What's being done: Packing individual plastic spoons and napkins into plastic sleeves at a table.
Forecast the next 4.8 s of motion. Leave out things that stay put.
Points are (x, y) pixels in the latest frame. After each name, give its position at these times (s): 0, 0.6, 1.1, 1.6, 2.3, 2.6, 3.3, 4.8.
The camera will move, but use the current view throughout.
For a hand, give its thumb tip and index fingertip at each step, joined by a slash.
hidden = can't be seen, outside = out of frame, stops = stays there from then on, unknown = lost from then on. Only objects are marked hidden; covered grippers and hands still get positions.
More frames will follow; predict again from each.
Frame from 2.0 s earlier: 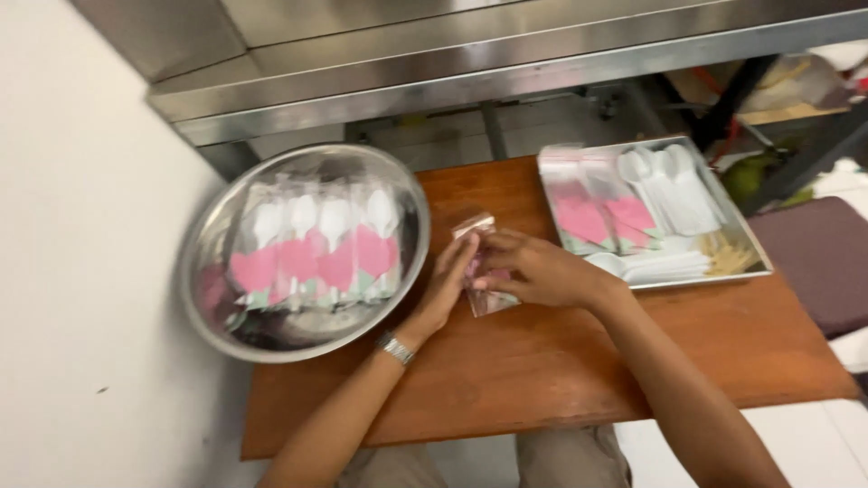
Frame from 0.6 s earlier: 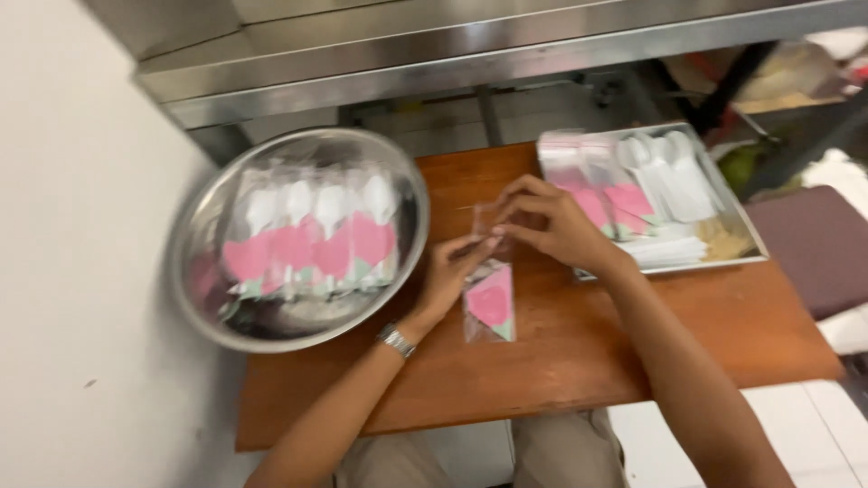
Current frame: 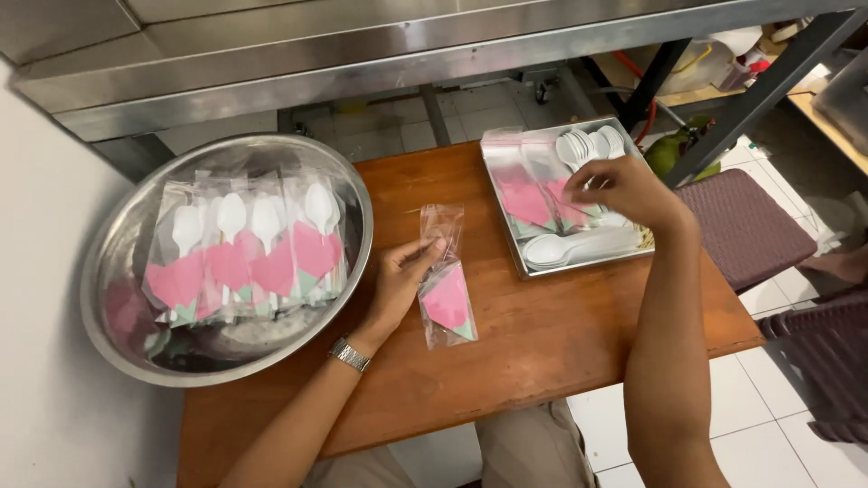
white plastic spoon: (576, 245) (574, 237) (539, 157) (511, 175) (466, 217) (462, 220) (463, 249) (446, 276)
left hand: (448, 239)/(447, 231) (443, 245)/(450, 235) (458, 257)/(462, 247) (456, 256)/(458, 250) (455, 247)/(453, 223) (454, 242)/(455, 226) (450, 246)/(453, 232) (439, 246)/(439, 237)
right hand: (571, 201)/(569, 190) (552, 233)/(549, 230) (557, 134)/(575, 137) (522, 153)/(536, 152) (470, 198)/(478, 183) (470, 201)/(474, 181) (468, 202)/(464, 188) (687, 203)/(695, 210)

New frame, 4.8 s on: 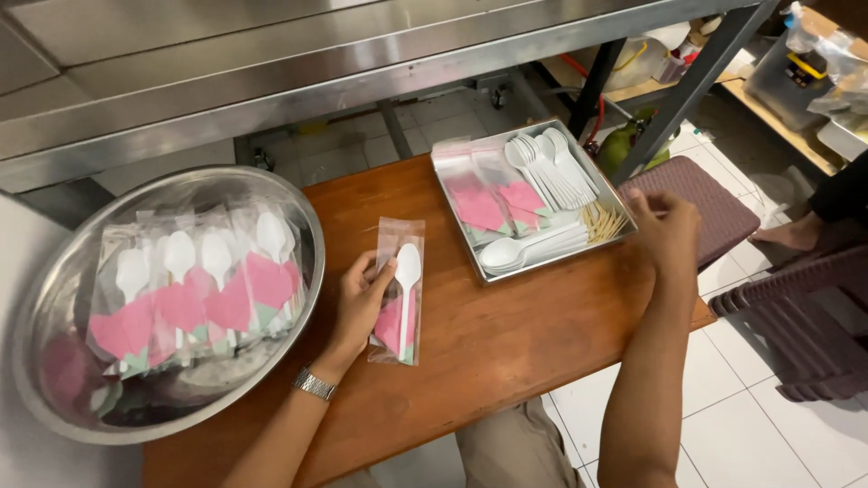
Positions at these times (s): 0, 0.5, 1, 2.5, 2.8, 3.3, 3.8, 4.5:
clear plastic sleeve with pink napkin: (397, 291) (397, 292) (398, 285) (394, 301) (393, 302) (385, 249) (395, 270) (143, 283)
white plastic spoon: (406, 291) (406, 292) (407, 287) (406, 300) (404, 299) (396, 249) (406, 271) (150, 276)
left hand: (394, 263)/(395, 253) (394, 265)/(395, 255) (396, 260)/(387, 261) (403, 276)/(409, 257) (403, 274)/(407, 256) (400, 270)/(386, 238) (406, 296)/(400, 258) (150, 267)/(123, 256)
right hand: (628, 195)/(637, 201) (623, 215)/(632, 220) (509, 156)/(519, 161) (415, 251)/(407, 252) (413, 229)/(396, 254) (409, 225)/(411, 219) (456, 151)/(442, 137) (440, 156)/(429, 154)

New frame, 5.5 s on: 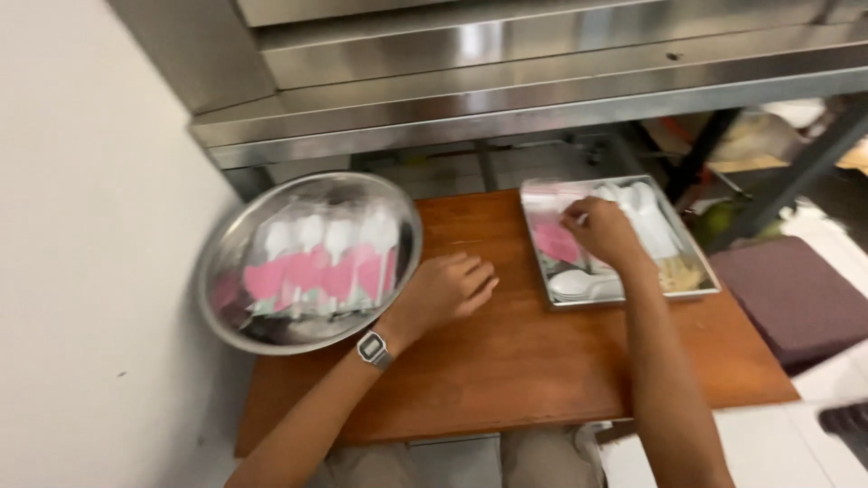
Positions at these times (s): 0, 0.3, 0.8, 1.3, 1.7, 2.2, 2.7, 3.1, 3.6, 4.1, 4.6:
clear plastic sleeve with pink napkin: (549, 225) (549, 225) (548, 223) (547, 219) (464, 268) (473, 287) (481, 297) (483, 298) (488, 306) stops
white plastic spoon: hidden hidden hidden hidden hidden (601, 279) (596, 278) (602, 254) (543, 208) (519, 235) (506, 264)
left hand: (492, 286)/(488, 276) (490, 293)/(489, 285) (487, 291)/(487, 290) (489, 286)/(491, 272) (463, 254)/(472, 255) (478, 263)/(482, 262) (485, 267)/(485, 261) (486, 276)/(487, 274) (499, 289)/(493, 284) (500, 282)/(496, 273) (494, 275)/(499, 271)
right hand: (563, 218)/(568, 218) (557, 255)/(556, 240) (560, 251)/(555, 241) (557, 225)/(558, 212) (483, 280)/(474, 270) (607, 213)/(609, 207) (579, 278)/(575, 272) (584, 247)/(584, 252) (551, 194)/(571, 190) (527, 215)/(526, 190) (509, 229)/(501, 219)

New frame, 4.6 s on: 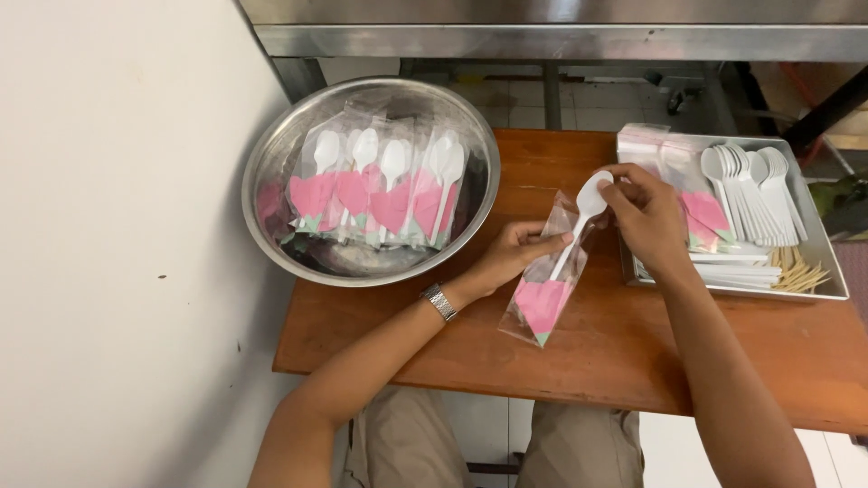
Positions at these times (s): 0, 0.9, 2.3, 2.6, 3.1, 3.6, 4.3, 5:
clear plastic sleeve with pink napkin: (549, 272) (544, 271) (539, 258) (534, 260) (533, 261) (546, 249) stops
white plastic spoon: (580, 224) (569, 241) (535, 255) (529, 260) (530, 261) (543, 251) (536, 262) (542, 261)
wooden toothpick: hidden hidden hidden hidden hidden (656, 131) (584, 203) hidden
left hand: (569, 236)/(573, 231) (562, 234)/(564, 234) (554, 219)/(551, 238) (546, 223)/(543, 240) (550, 227)/(547, 239) (548, 216)/(551, 226) (571, 235)/(569, 215) (560, 218)/(566, 210)
right hand: (601, 185)/(593, 171) (578, 207)/(582, 194) (800, 270)/(786, 261) (790, 281)/(787, 266) (829, 262)/(836, 255) (648, 178)/(660, 168) (597, 185)/(606, 172) (585, 209)/(587, 196)

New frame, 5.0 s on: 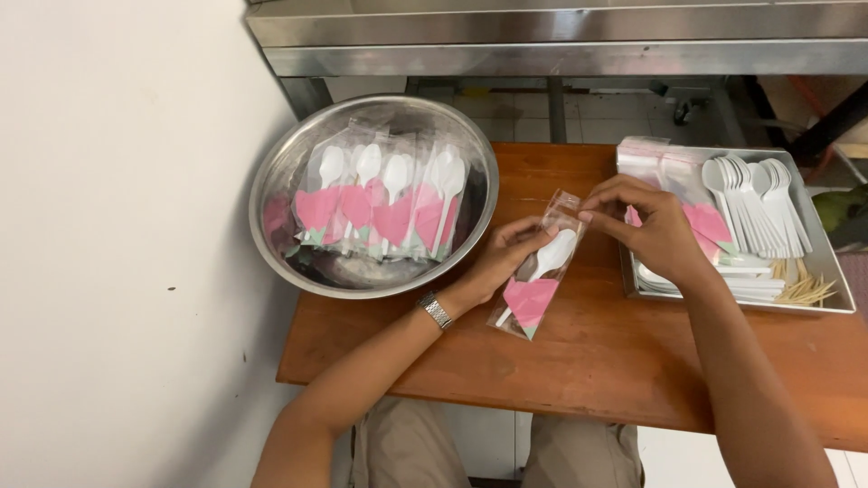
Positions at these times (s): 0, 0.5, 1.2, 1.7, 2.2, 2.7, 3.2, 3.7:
clear plastic sleeve with pink napkin: (540, 266) (540, 265) (536, 275) (551, 229) (572, 227) (340, 185) (331, 186) (320, 186)
white plastic spoon: (538, 271) (534, 271) (530, 272) (551, 225) (568, 232) (347, 179) (335, 181) (319, 183)
left hand: (556, 229)/(562, 221) (554, 229)/(562, 222) (556, 229)/(558, 214) (554, 216)/(567, 197) (569, 238)/(576, 219) (359, 160)/(348, 114) (393, 130)/(387, 96) (572, 250)/(560, 254)
right hand: (579, 220)/(581, 208) (580, 225)/(582, 215) (578, 227)/(573, 233) (577, 229)/(580, 215) (647, 188)/(661, 161) (645, 165)/(636, 152) (678, 156)/(663, 156) (655, 199)/(651, 194)

